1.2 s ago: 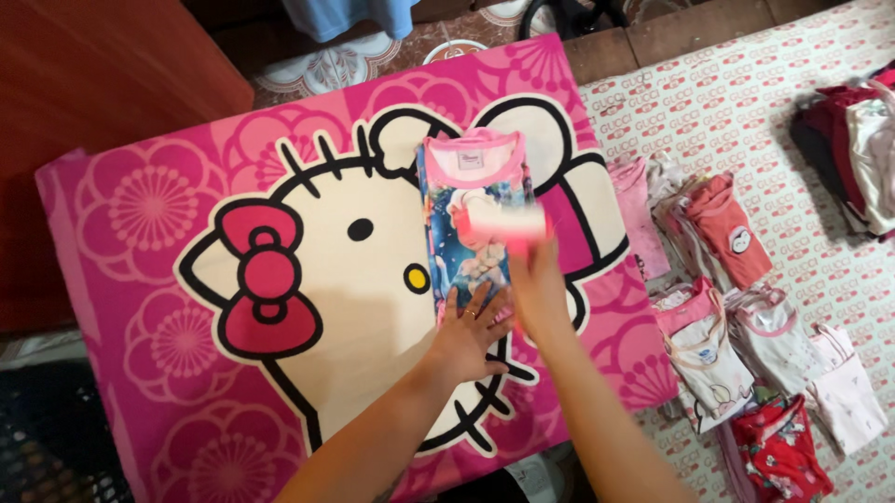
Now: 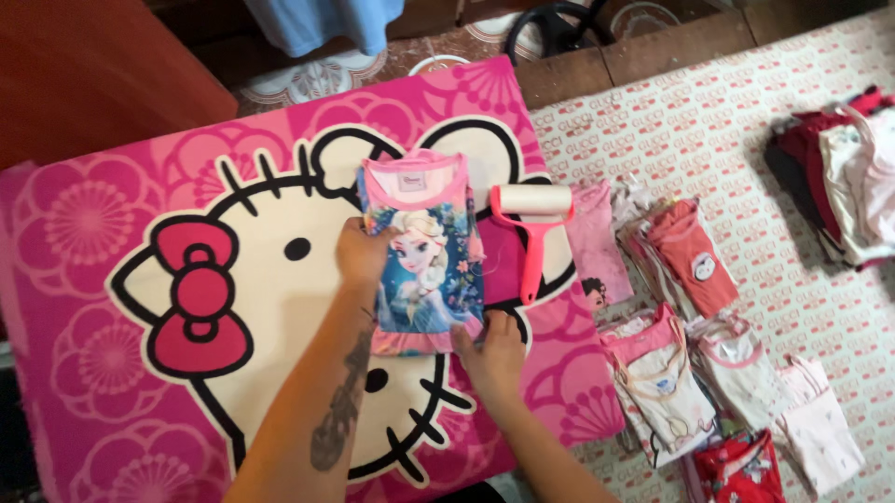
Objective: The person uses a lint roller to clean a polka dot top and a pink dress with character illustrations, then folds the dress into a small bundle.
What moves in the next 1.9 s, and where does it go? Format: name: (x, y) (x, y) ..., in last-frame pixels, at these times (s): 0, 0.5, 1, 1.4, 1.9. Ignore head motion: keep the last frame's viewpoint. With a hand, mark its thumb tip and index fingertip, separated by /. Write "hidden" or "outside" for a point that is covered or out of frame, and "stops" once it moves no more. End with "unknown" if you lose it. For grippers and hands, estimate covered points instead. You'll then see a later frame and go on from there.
folded pink and blue Elsa dress: (421, 256) (412, 333) (444, 353) (537, 375) (863, 379)
left hand: (395, 230)/(372, 228) (323, 326)/(317, 334) (380, 302)/(368, 278) (457, 324)/(488, 293) (769, 309)/(796, 309)
right hand: (461, 329)/(487, 320) (509, 336)/(533, 326) (506, 410)/(510, 375) (572, 425)/(578, 392) (830, 453)/(844, 427)

